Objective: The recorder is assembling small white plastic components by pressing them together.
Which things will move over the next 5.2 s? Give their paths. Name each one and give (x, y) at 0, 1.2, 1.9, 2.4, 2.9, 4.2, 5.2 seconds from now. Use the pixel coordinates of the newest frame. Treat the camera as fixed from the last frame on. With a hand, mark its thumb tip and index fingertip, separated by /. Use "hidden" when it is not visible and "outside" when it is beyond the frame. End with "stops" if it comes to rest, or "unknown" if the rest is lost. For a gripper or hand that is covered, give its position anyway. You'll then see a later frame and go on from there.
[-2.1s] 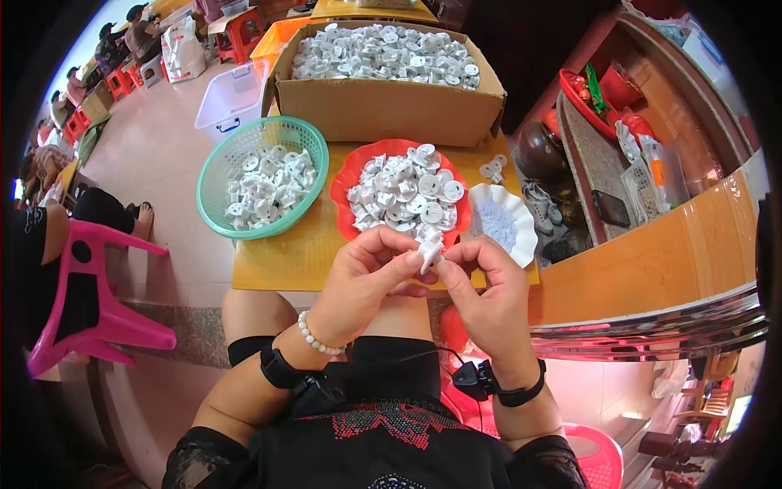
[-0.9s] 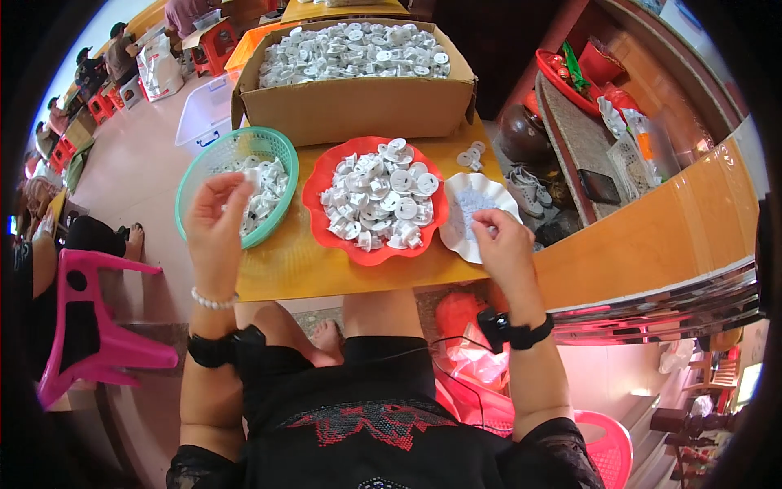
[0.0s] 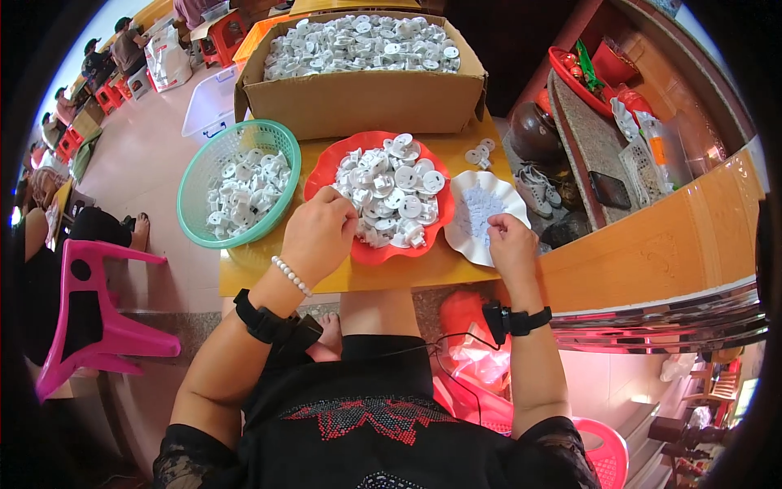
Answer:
round white plastic component: hidden (403, 242) (412, 267) (414, 264) (420, 264) (413, 267) (409, 268)
left hand: (353, 224)/(351, 218) (374, 234)/(413, 233) (389, 245)/(421, 250) (386, 246)/(417, 260) (395, 256)/(422, 253) (399, 269)/(417, 257) (397, 272)/(412, 257)
right hand: (493, 227)/(493, 224) (442, 260)/(442, 254) (430, 270)/(439, 266) (467, 250)/(462, 240) (448, 266)/(449, 260) (427, 276)/(428, 272) (424, 277)/(423, 275)

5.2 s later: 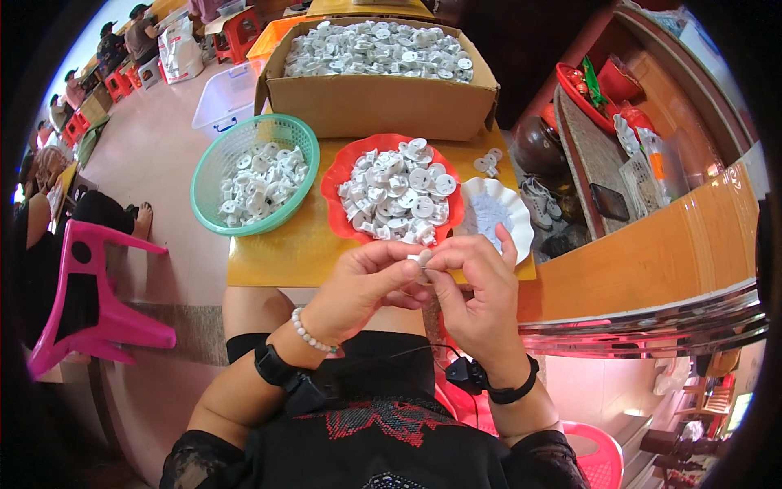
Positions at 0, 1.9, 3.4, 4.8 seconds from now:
round white plastic component: hidden hidden (416, 260) (426, 274)
left hand: (411, 264)/(424, 252) (375, 238)/(372, 224) (396, 239)/(424, 240) (411, 262)/(429, 260)
right hand: (436, 270)/(436, 268) (493, 234)/(494, 234) (484, 233)/(487, 223) (438, 277)/(439, 273)

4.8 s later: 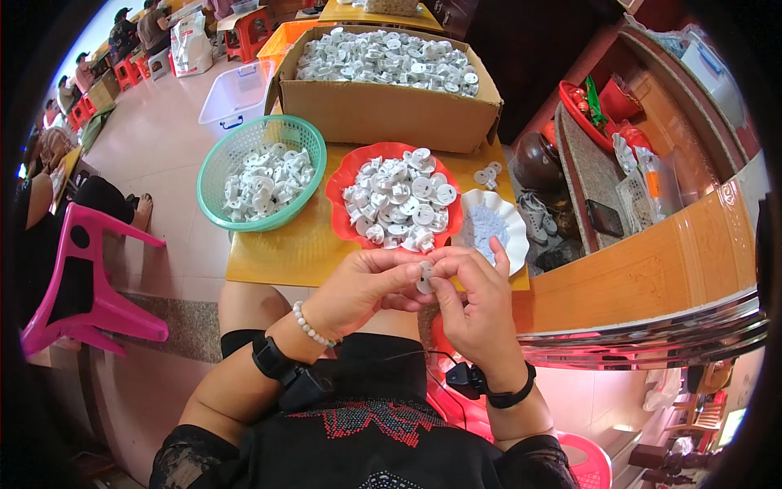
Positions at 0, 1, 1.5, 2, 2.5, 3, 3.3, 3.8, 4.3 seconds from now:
round white plastic component: hidden hidden hidden (409, 260) (420, 277) (418, 279) (421, 289) (418, 280) (415, 276)
left hand: (411, 265)/(428, 265) (377, 241)/(372, 227) (372, 223)/(374, 215) (388, 255)/(409, 247) (400, 268)/(420, 264) (400, 267)/(419, 266) (410, 274)/(425, 277) (399, 267)/(419, 268) (398, 265)/(417, 265)
right hand: (437, 281)/(438, 277) (484, 245)/(485, 246) (494, 242)/(493, 238) (500, 243)/(498, 239) (442, 279)/(442, 269) (443, 287)/(449, 278) (440, 292)/(445, 284) (435, 289)/(439, 285) (434, 286)/(439, 281)

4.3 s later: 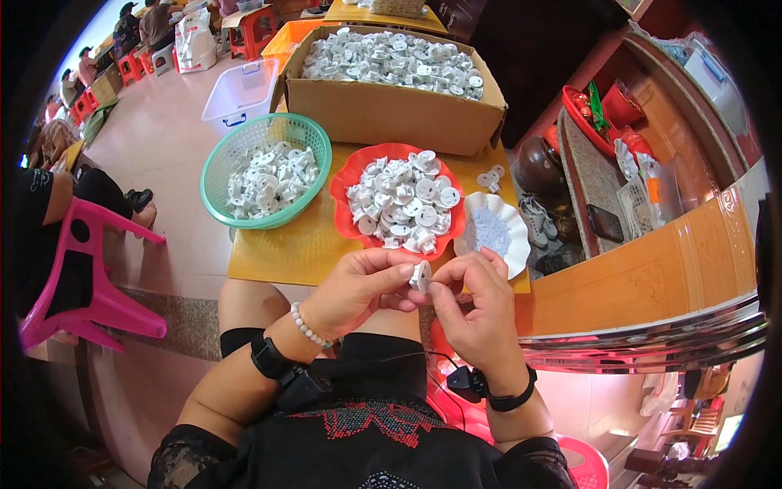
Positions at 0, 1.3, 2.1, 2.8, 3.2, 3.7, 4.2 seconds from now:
round white plastic component: (420, 276) (319, 179) hidden hidden hidden hidden hidden
round white plastic component: hidden hidden hidden (388, 234) (416, 270) (418, 278) (418, 278)
left hand: (404, 265)/(421, 265) (310, 180)/(319, 169) (369, 225)/(372, 211) (384, 227)/(380, 229) (409, 277)/(420, 255) (410, 288)/(422, 263) (412, 288)/(418, 265)
right hand: (439, 287)/(444, 281) (476, 252)/(478, 249) (489, 250)/(491, 251) (497, 253)/(495, 247) (458, 263)/(455, 250) (447, 270)/(445, 261) (448, 272)/(444, 265)

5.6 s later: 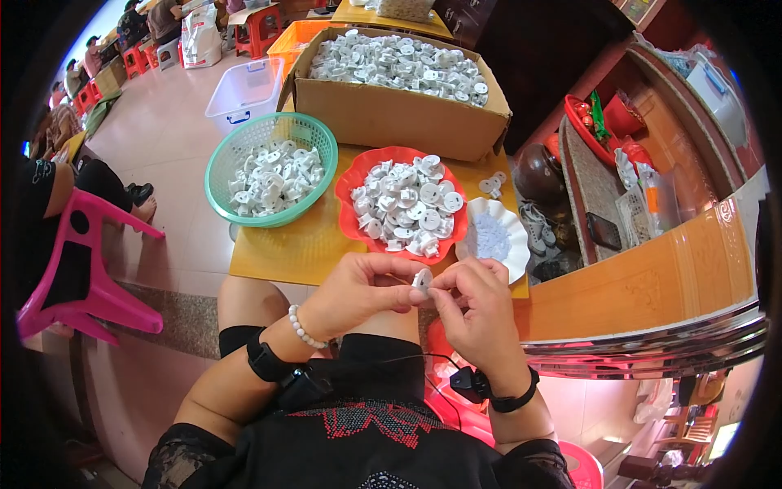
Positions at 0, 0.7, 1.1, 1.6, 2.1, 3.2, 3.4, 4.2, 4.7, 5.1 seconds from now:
round white plastic component: hidden hidden hidden hidden (403, 261) (422, 273) (423, 276) (426, 274) (372, 213) hidden
left hand: (420, 293)/(428, 275) (322, 201)/(323, 177) (370, 232)/(369, 220) (373, 227)/(371, 221) (402, 265)/(414, 246) (417, 288)/(425, 261) (419, 288)/(426, 261) (422, 289)/(428, 263) (372, 231)/(376, 204) (284, 181)/(284, 155)
right hand: (438, 293)/(442, 286) (482, 258)/(487, 250) (488, 252)/(489, 249) (496, 255)/(499, 252) (450, 274)/(451, 268) (432, 286)/(438, 277) (436, 281)/(442, 277) (435, 282)/(442, 279) (475, 252)/(478, 248) (484, 264)/(488, 256)

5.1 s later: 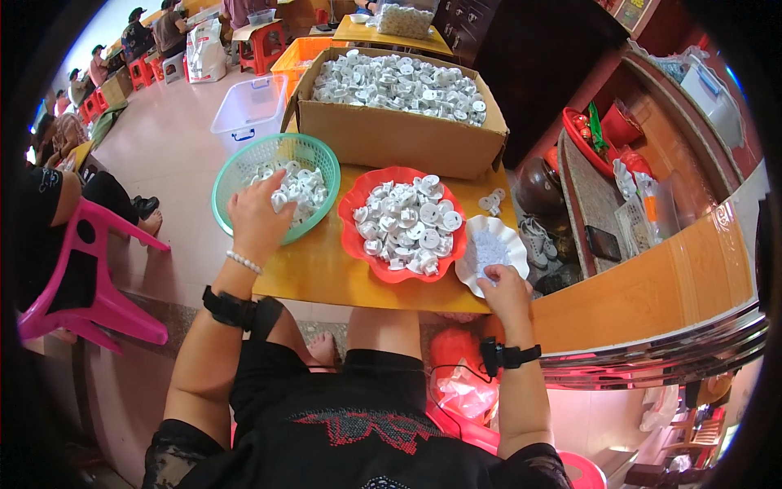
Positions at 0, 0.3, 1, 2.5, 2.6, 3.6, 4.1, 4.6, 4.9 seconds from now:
left hand: (289, 201)/(289, 175) (370, 247)/(371, 233) (374, 243)/(372, 241) (404, 300)/(420, 275) stops
right hand: (484, 280)/(489, 272) (484, 276)/(487, 274) (495, 272)/(495, 271) (431, 300)/(434, 296) stops

